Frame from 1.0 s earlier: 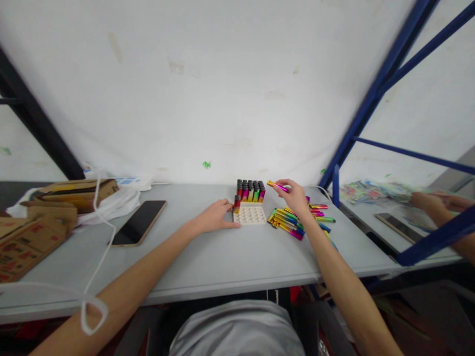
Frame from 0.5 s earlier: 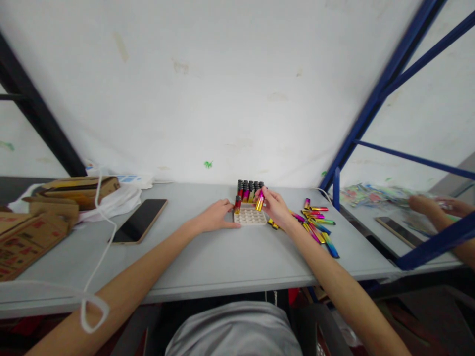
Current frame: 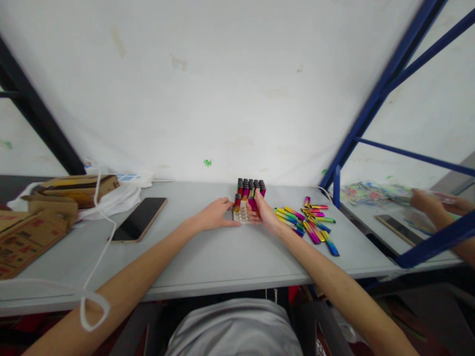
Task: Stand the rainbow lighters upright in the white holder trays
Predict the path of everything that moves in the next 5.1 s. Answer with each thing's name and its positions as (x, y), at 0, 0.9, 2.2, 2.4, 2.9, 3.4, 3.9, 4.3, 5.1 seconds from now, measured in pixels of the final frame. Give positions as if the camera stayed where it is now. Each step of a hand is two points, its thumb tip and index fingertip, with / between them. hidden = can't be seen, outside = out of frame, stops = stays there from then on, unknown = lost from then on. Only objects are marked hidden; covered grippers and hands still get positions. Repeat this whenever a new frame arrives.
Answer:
pink and gold lighter: (254, 204) (255, 201) (242, 205) (242, 205) (238, 206) stops
blue and gold lighter: hidden hidden hidden hidden hidden hidden hidden (283, 209) (281, 193)
right hand: (255, 188)/(250, 209) (253, 188)/(252, 207) (243, 203)/(241, 202) (243, 203)/(240, 201) (240, 206)/(237, 203) (240, 210)/(242, 210) (284, 202)/(283, 203) (281, 217)/(281, 213) (278, 190)/(273, 192)

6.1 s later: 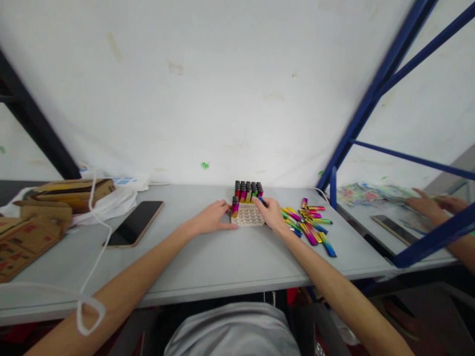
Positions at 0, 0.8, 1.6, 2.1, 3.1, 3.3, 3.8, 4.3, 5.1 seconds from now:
blue and gold lighter: (263, 203) (250, 205) (237, 212) stops
green and gold lighter: hidden hidden hidden hidden (263, 198) (263, 199) (260, 202) (261, 205) (241, 214)
right hand: (253, 197)/(261, 211) (245, 203)/(247, 208) (236, 212)/(240, 214) (247, 203)/(249, 211) (263, 195)/(260, 195) (257, 197)/(262, 201) (257, 193)/(257, 204) (252, 203)/(259, 212) (242, 207)/(251, 217)

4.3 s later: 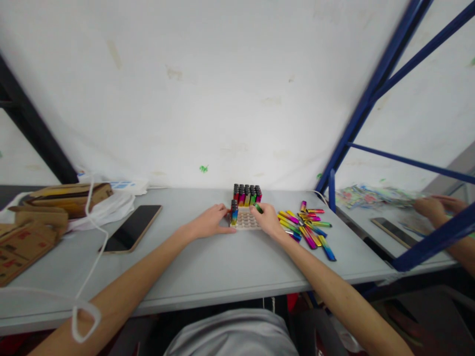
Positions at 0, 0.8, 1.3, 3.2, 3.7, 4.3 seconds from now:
green and gold lighter: (259, 209) (240, 218) (235, 219) (232, 224) stops
green and gold lighter: hidden hidden hidden hidden (258, 209) (252, 217)
right hand: (250, 206)/(258, 215) (240, 210)/(250, 221) (232, 223)/(239, 222) unknown

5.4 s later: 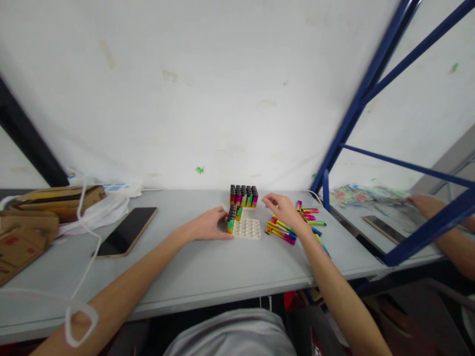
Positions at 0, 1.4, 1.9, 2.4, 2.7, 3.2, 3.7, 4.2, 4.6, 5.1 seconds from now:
red and gold lighter: hidden hidden hidden hidden (304, 208) (313, 201) (311, 200) (265, 199) (250, 201) (251, 208)
blue and gold lighter: (325, 250) (305, 231) stops
right hand: (263, 200)/(261, 205) (303, 221)/(303, 215) (308, 205)/(305, 199) (308, 205)/(308, 200) (305, 207)/(304, 209) (310, 198)/(313, 196) (315, 191)/(315, 197) (268, 189)/(264, 198) (246, 191)/(244, 202) (244, 205)/(250, 214)

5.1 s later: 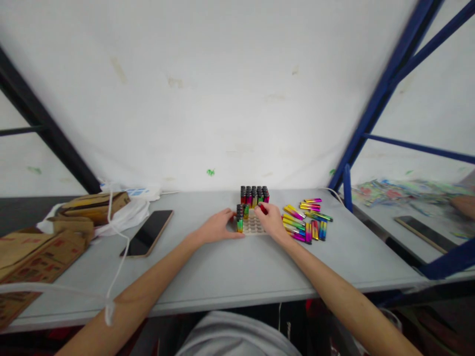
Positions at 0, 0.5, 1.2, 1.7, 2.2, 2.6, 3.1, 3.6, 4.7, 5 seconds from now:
red and gold lighter: (263, 210) (262, 211) (250, 215) stops
magenta and gold lighter: hidden hidden hidden hidden hidden (290, 210) (284, 200) (265, 207) (261, 209) (259, 218)
right hand: (255, 207)/(261, 216) (253, 208)/(261, 217) (246, 211)/(253, 218) (247, 218)/(250, 219) (278, 202)/(278, 204) (288, 214)/(291, 213) (280, 198)/(278, 200) (262, 198)/(260, 208) (255, 206)/(259, 214) (253, 210)/(263, 219)

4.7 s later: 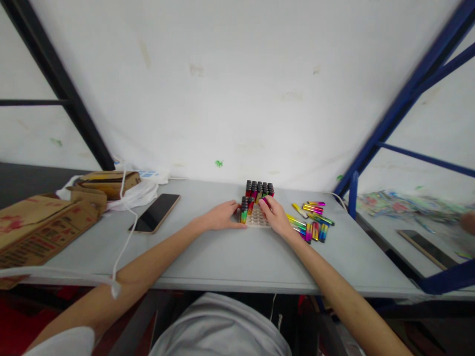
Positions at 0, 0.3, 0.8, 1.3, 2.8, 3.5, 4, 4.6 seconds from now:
magenta and gold lighter: (264, 204) (262, 212) (252, 211) stops
gold rainbow lighter: hidden hidden hidden hidden (278, 208) (271, 208) (268, 203) (253, 213)
right hand: (259, 200)/(262, 209) (257, 203)/(266, 214) (252, 210)/(256, 213) (276, 199)/(276, 204) (274, 195)/(269, 198) (263, 203)/(272, 215) (262, 201)/(267, 210) (252, 211)/(257, 218)

